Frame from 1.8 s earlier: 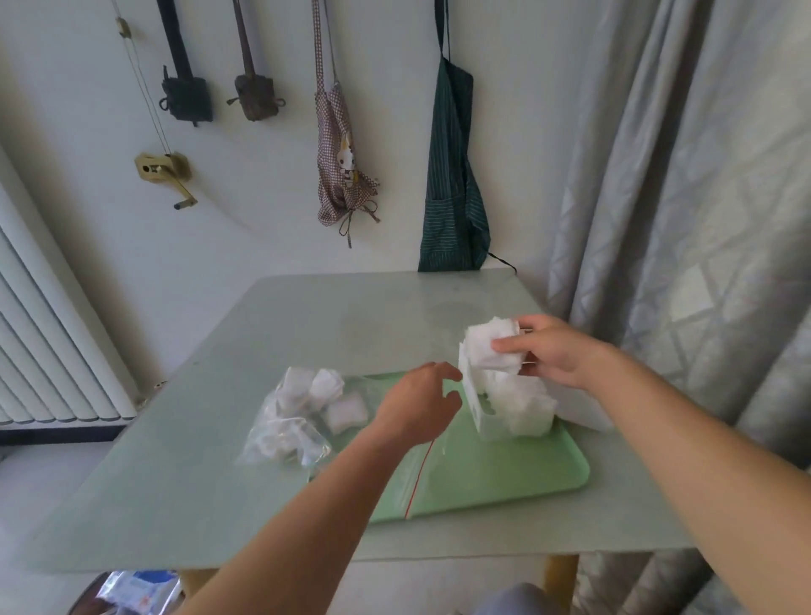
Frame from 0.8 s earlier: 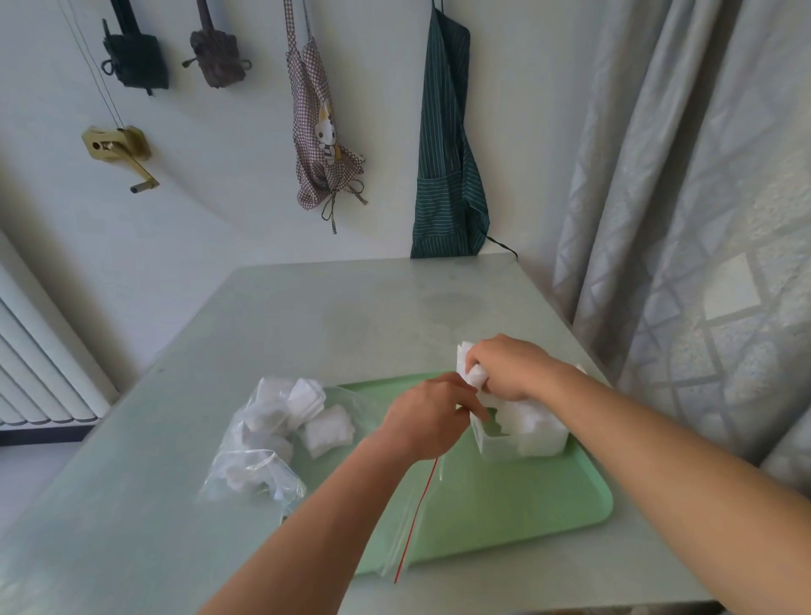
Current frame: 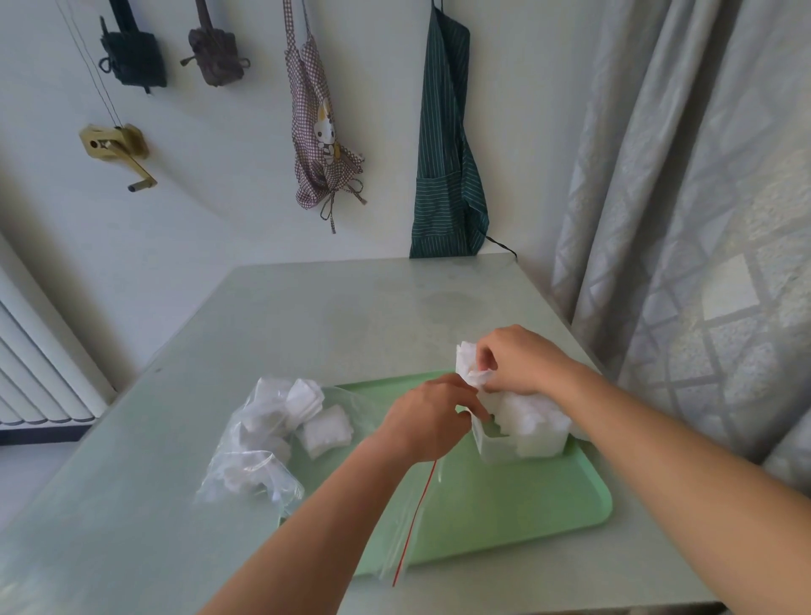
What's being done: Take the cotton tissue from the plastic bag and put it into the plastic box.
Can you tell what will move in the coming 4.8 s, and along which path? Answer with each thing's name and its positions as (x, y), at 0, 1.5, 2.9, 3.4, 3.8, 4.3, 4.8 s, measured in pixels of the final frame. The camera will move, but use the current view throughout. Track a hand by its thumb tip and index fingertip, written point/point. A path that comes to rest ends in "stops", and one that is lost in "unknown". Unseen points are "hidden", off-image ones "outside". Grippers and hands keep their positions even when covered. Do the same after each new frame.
clear zip plastic bag: (323, 463) (341, 473) (321, 468) stops
white cotton tissue bunch: (326, 431) (321, 434) (488, 405) (485, 371) (487, 387) (485, 400) hidden
left hand: (462, 415)/(490, 417) (251, 420)/(264, 396) (380, 394)/(357, 365) (476, 428)/(493, 422) (474, 429)/(490, 422) (474, 431)/(490, 424) (423, 469)/(418, 442)
right hand: (488, 385)/(485, 377) (338, 445)/(319, 436) (484, 419)/(484, 412) (492, 379)/(488, 377) (501, 386)/(499, 400) (483, 403)/(487, 397) (474, 425)/(466, 431)

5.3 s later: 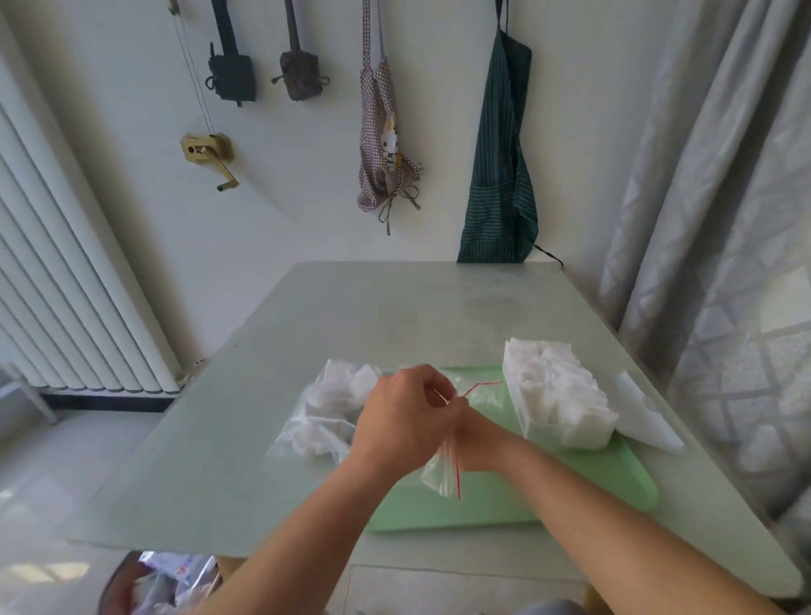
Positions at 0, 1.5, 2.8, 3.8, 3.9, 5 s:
clear zip plastic bag: (355, 421) (386, 424) (381, 426) (381, 426) (381, 426) (357, 416)
white cotton tissue bunch: (365, 382) (373, 401) (539, 353) (537, 394) (536, 398) hidden
left hand: (461, 398)/(456, 398) (341, 401)/(344, 389) (523, 420)/(543, 409) (506, 426)/(542, 418) (506, 426)/(542, 418) (453, 411)/(444, 415)
right hand: (442, 429)/(414, 417) (385, 398)/(385, 400) (541, 359)/(539, 348) (547, 400)/(540, 395) (545, 406)/(540, 401) (452, 434)/(439, 451)

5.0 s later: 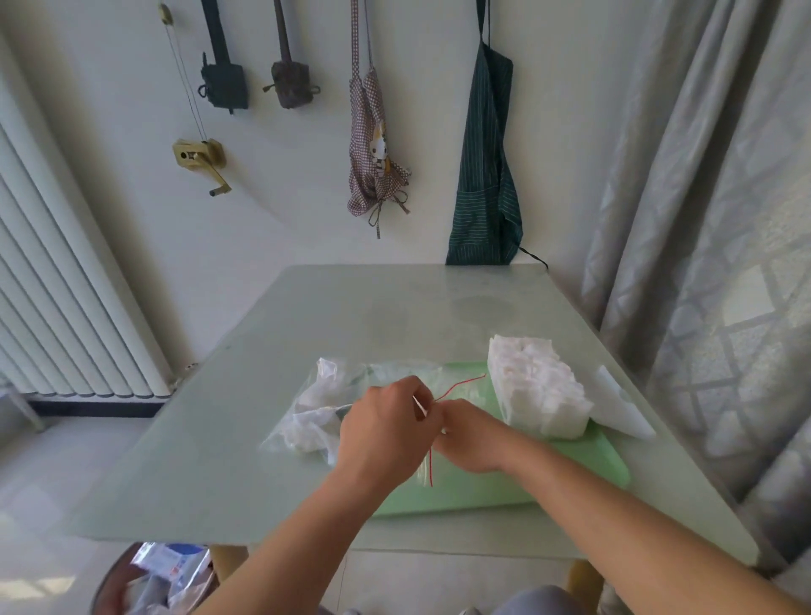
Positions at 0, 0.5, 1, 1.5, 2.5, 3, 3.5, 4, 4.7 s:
clear zip plastic bag: (348, 408) (384, 434) (378, 430) (378, 436) (390, 447) (385, 443) (362, 401) (339, 402) (339, 402)
white cotton tissue bunch: (326, 384) (326, 384) (323, 381) (316, 383) (337, 400) (342, 406) (423, 373) (453, 315) (439, 328)
left hand: (438, 401)/(430, 405) (285, 401)/(292, 386) (304, 395)/(306, 392) (301, 356)/(314, 372) (300, 358)/(301, 373) (295, 363)/(300, 375) (263, 370)/(275, 383) (435, 326)/(422, 319) (399, 327)/(408, 325)
right hand: (438, 424)/(426, 440) (368, 408)/(352, 399) (343, 397)/(347, 380) (338, 380)/(337, 363) (354, 403)/(354, 377) (357, 413)/(354, 400) (430, 373)/(442, 368) (463, 313)/(466, 312) (466, 325)/(469, 327)

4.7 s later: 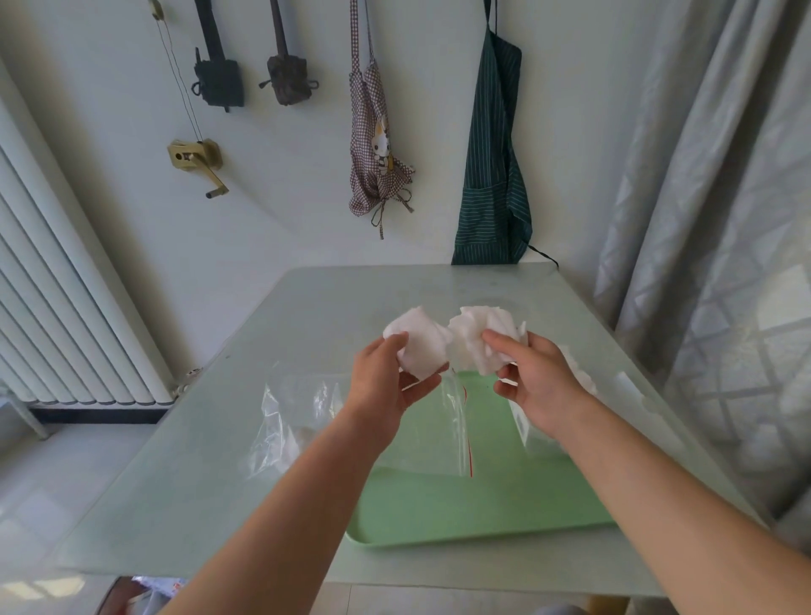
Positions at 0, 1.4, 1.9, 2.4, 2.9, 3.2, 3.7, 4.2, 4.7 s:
white cotton tissue bunch: (452, 340) (453, 365) (449, 373) (451, 386) (494, 410) (504, 414) (511, 384) (515, 378) (512, 389)
left hand: (408, 338)/(417, 336) (435, 356)/(435, 353) (443, 356)/(454, 358) (461, 375)/(452, 369) (478, 381)/(499, 382) (488, 423)/(515, 392) (487, 389)/(505, 382) (493, 404)/(493, 390) (517, 423)/(526, 406)
right hand: (480, 335)/(484, 337) (471, 388)/(462, 368) (477, 380)/(474, 367) (516, 353)/(511, 348) (491, 395)/(497, 385) (500, 398)/(488, 375) (526, 364)/(527, 354) (535, 355)/(536, 349) (514, 369)/(519, 358)

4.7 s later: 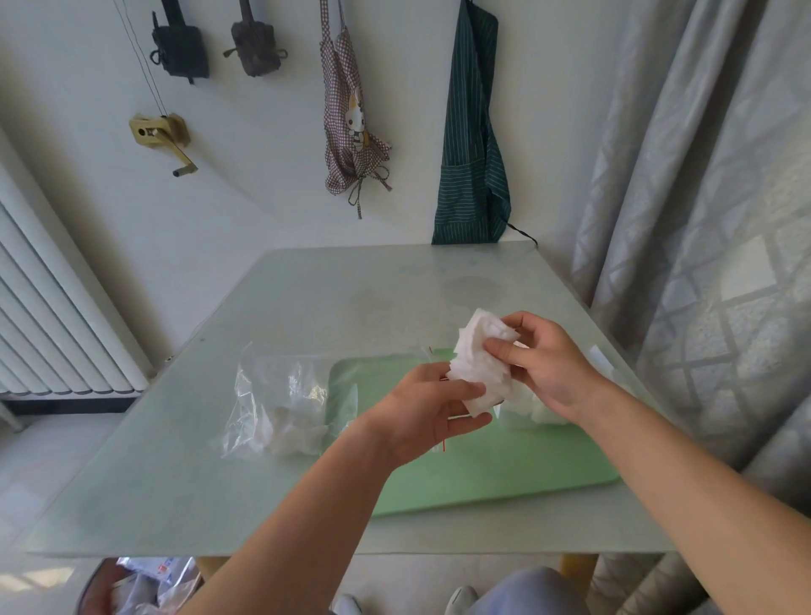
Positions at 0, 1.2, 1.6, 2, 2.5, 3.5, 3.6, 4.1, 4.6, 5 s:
white cotton tissue bunch: (482, 363) (493, 377) (492, 362) (499, 372) (520, 364) (533, 342) (527, 353) (511, 376) (514, 385) (525, 393)
left hand: (485, 394)/(495, 378) (498, 413)/(508, 387) (494, 410)/(496, 381) (499, 412)/(498, 380) (510, 398)/(517, 363) (517, 384)/(506, 391) (510, 387)/(498, 384) (508, 393)/(504, 372) (507, 393)/(507, 369) (482, 368)/(488, 346)
right hand: (485, 343)/(490, 332) (488, 364)/(494, 345) (504, 331)/(494, 328) (501, 367)/(500, 348) (518, 369)/(502, 338) (531, 339)/(518, 332) (526, 361)/(519, 345) (519, 395)/(512, 383) (520, 389)/(505, 382) (518, 359)/(504, 353)

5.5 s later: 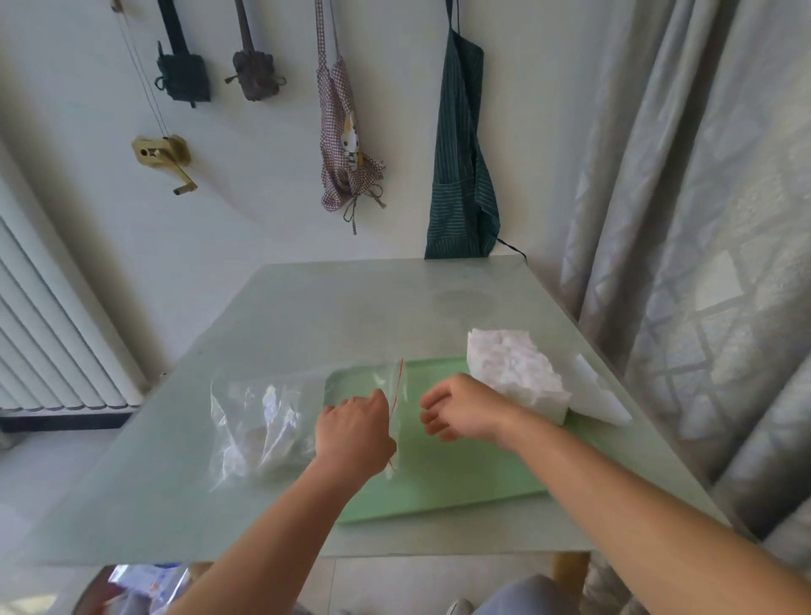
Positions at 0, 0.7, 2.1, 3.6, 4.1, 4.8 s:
clear zip plastic bag: (304, 421) (342, 414) (360, 433) (293, 362) (280, 375) (280, 375)
white cotton tissue bunch: (264, 450) (264, 450) (304, 433) (396, 370) (420, 358) (426, 349)
left hand: (379, 427)/(380, 403) (327, 411)/(352, 397) (261, 454)/(261, 452) (294, 404)/(247, 393) (405, 351)/(394, 324) (405, 346)/(399, 343)
right hand: (444, 414)/(425, 409) (346, 437)/(335, 445) (307, 461)/(303, 432) (375, 380)/(371, 373) (401, 357)/(388, 347) (442, 343)/(412, 339)

